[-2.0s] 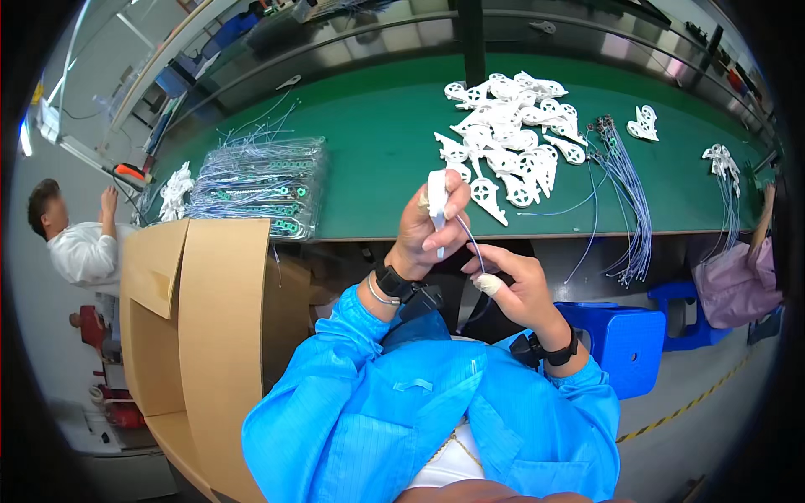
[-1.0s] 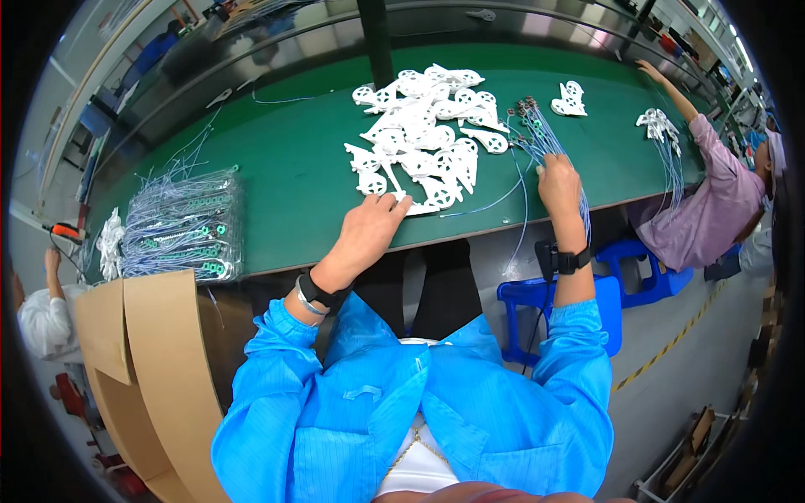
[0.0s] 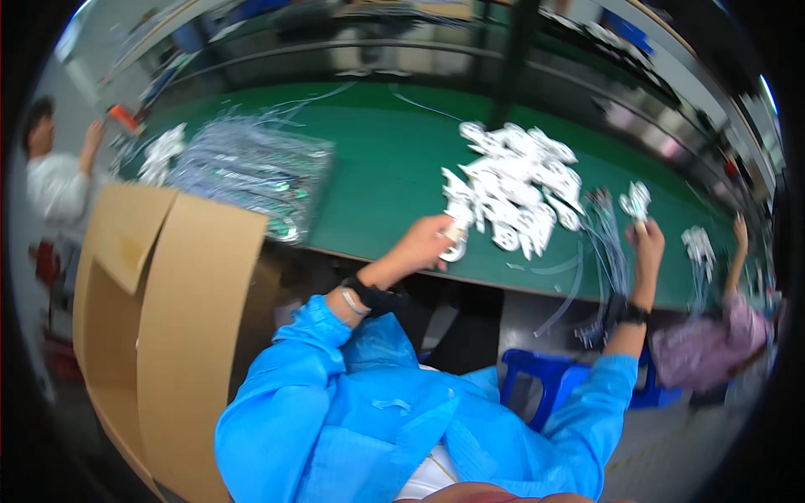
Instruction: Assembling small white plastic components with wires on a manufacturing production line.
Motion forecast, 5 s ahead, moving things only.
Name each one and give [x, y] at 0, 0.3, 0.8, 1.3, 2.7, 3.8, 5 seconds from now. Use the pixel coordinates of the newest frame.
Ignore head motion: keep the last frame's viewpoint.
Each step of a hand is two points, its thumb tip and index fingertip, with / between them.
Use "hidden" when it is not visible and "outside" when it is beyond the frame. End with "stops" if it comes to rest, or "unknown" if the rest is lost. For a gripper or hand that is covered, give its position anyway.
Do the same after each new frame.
white plastic wheel housing: [454, 241] [482, 238] [554, 228] [522, 204] [386, 186] [409, 203] [326, 214]
thin blue wire with end fitting: [638, 245] [645, 235] [578, 246] [579, 231] [425, 185] [439, 192] [390, 190]
left hand: [460, 239]/[464, 240] [488, 228]/[496, 234] [562, 218]/[570, 221] [528, 193]/[537, 196] [380, 178]/[393, 177] [418, 193]/[429, 199] [326, 212]/[335, 212]
right hand: [641, 223]/[636, 223] [656, 210]/[650, 211] [587, 242]/[586, 240] [602, 251]/[602, 248] [547, 235]/[545, 219] [571, 229]/[570, 225] [613, 207]/[605, 205]

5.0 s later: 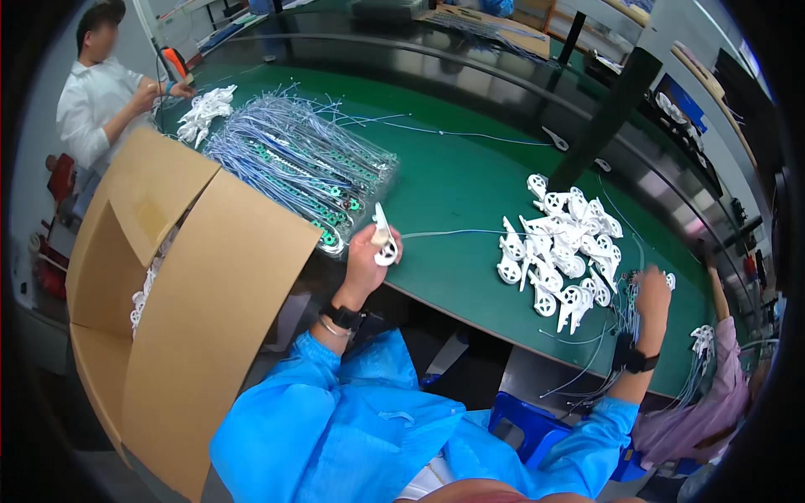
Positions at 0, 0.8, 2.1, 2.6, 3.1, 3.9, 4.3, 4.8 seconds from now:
white plastic wheel housing: [384, 241] [403, 257] [406, 256] [398, 237] [473, 267] [462, 263] [442, 253] [459, 265]
thin blue wire with end fitting: [453, 231] [446, 192] [469, 190] [437, 191] [441, 202] [447, 221] [475, 228] [497, 268]
white plastic housing with wire: [555, 138] [524, 116] [627, 229] stops
left hand: [381, 236]/[389, 237] [408, 257]/[411, 260] [415, 256]/[410, 264] [403, 237]/[412, 239] [474, 263]/[488, 265] [462, 262]/[482, 254] [435, 238]/[456, 249] [446, 255]/[469, 256]
right hand: [644, 294]/[638, 291] [451, 143]/[446, 140] [293, 119]/[304, 135] [370, 97]/[377, 100] [492, 292]/[473, 278] [467, 270]/[458, 270] [494, 282]/[485, 278] [486, 292]/[486, 279]

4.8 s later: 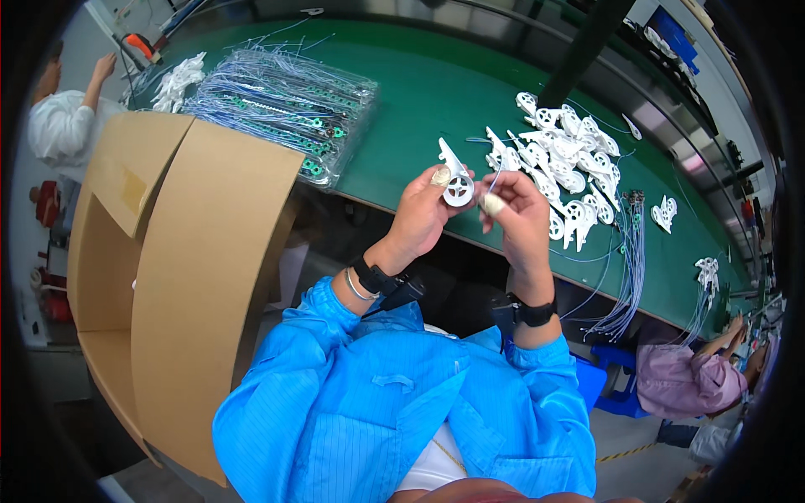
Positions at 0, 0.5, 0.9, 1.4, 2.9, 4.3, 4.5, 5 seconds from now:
white plastic wheel housing: [455, 180] [445, 178] [453, 195] [447, 190] [450, 188] [595, 134] [623, 100] [588, 191]
thin blue wire with end fitting: [496, 179] [476, 233] [492, 210] [497, 271] [491, 255] [541, 203] [603, 169] [630, 214]
left hand: [440, 170]/[465, 170] [452, 174]/[464, 169] [457, 188]/[475, 190] [441, 184]/[461, 187] [441, 192]/[454, 194] [595, 119]/[597, 150] [622, 86]/[624, 116] [591, 192]/[594, 199]
right hand: [487, 204]/[485, 189] [508, 261]/[499, 251] [512, 181]/[504, 164] [481, 231]/[474, 216] [492, 223]/[484, 210] [558, 201]/[556, 192] [614, 218]/[617, 213] [629, 254]/[632, 234]

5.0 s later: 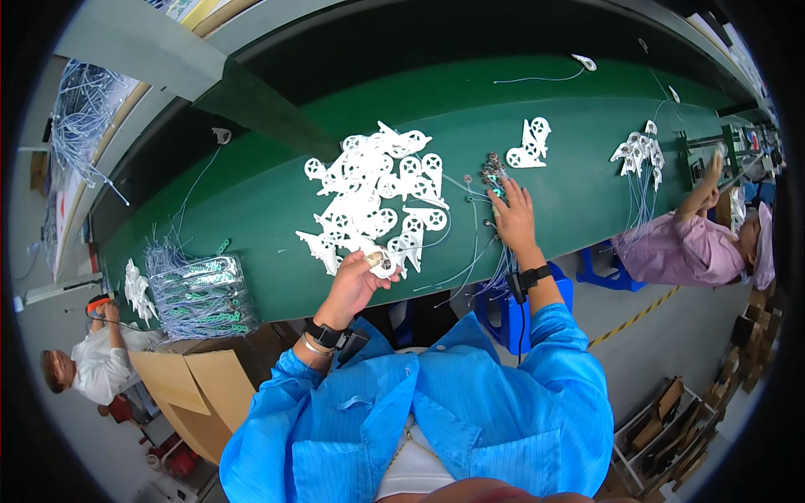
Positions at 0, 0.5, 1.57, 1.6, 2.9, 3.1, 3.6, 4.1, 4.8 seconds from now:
white plastic wheel housing: [376, 258] [297, 263] [344, 250] [340, 254] [300, 295] [306, 293] [270, 298] [212, 272] [279, 303]
thin blue wire with end fitting: [440, 234] hidden hidden hidden hidden hidden hidden [260, 298] [287, 298]
left hand: [377, 259]/[388, 255] [296, 264]/[305, 263] [348, 250]/[357, 246] [345, 255]/[354, 251] [301, 294]/[310, 289] [306, 293]/[316, 286] [272, 298]/[278, 292] [212, 277]/[216, 262] [278, 307]/[281, 285]
right hand: [500, 214]/[493, 195] [505, 197]/[511, 173] [346, 198]/[327, 180] [327, 204]/[308, 187] [157, 265]/[171, 262] [159, 273]/[173, 268] [146, 258]/[152, 254] [250, 260]/[248, 257] [299, 301]/[283, 297]

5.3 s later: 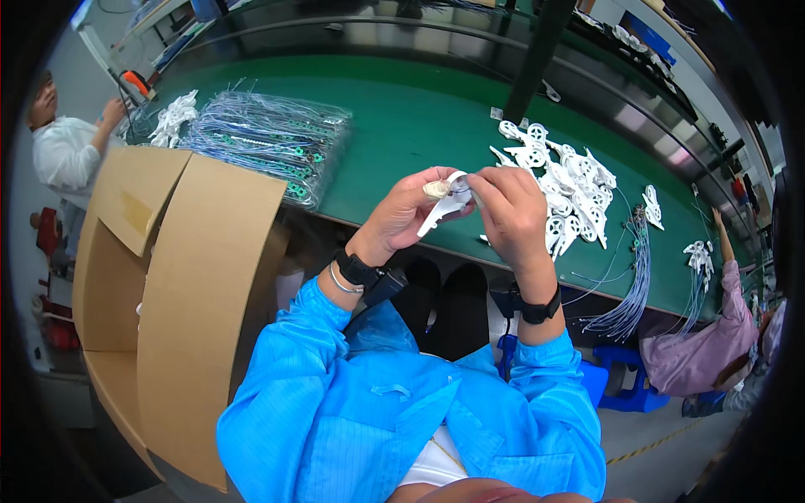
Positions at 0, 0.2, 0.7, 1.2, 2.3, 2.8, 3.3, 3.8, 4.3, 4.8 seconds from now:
white plastic wheel housing: [448, 201] [447, 183] [471, 163] [488, 152] [484, 169] [481, 157] [464, 175] [451, 174] [427, 168] [430, 169]
thin blue wire with end fitting: [462, 192] [463, 193] [435, 133] [442, 145] [465, 140] [457, 138] [488, 177] [480, 181] [441, 200] [433, 212]
left hand: [444, 185]/[466, 178] [444, 184]/[457, 156] [468, 204]/[470, 155] [478, 190]/[480, 165] [468, 191]/[474, 182] [465, 179]/[473, 170] [448, 156]/[478, 164] [445, 162]/[461, 160] [421, 161]/[448, 147] [425, 168]/[461, 156]
right hand: [484, 201]/[479, 181] [474, 206]/[470, 186] [482, 195]/[482, 182] [489, 186]/[491, 170] [480, 199]/[482, 182] [475, 183]/[480, 169] [490, 188]/[483, 167] [471, 212]/[466, 206] [447, 241]/[443, 230] [431, 259]/[433, 244]

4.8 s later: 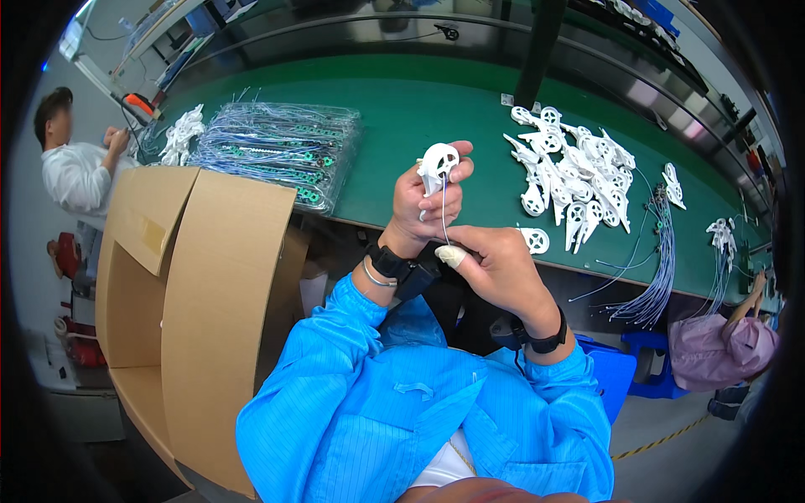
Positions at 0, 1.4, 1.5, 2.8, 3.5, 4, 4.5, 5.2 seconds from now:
white plastic wheel housing: [436, 169] [463, 173] [463, 173] hidden [543, 51] [543, 51] hidden hidden
thin blue wire with end fitting: [444, 214] hidden hidden hidden [565, 90] stops
white plastic wheel housing: [532, 240] [532, 240] [532, 240] [532, 240] [523, 210] [528, 202] [615, 238] [597, 247]
thin blue wire with end fitting: hidden hidden hidden hidden [620, 270] [632, 256] [595, 283] [640, 269]
left hand: [436, 165]/[472, 149] [468, 186]/[470, 161] [468, 186]/[470, 161] [485, 88]/[482, 78] [516, 216]/[518, 211] [521, 206]/[527, 202] [612, 244]/[615, 247] [589, 257]/[595, 251]
right hand: [449, 259]/[450, 244] [483, 177]/[483, 169] [482, 177]/[483, 169] [621, 265]/[621, 259] [640, 234]/[643, 236] [651, 239]/[645, 228] [628, 247]/[616, 242] [629, 270]/[622, 259]

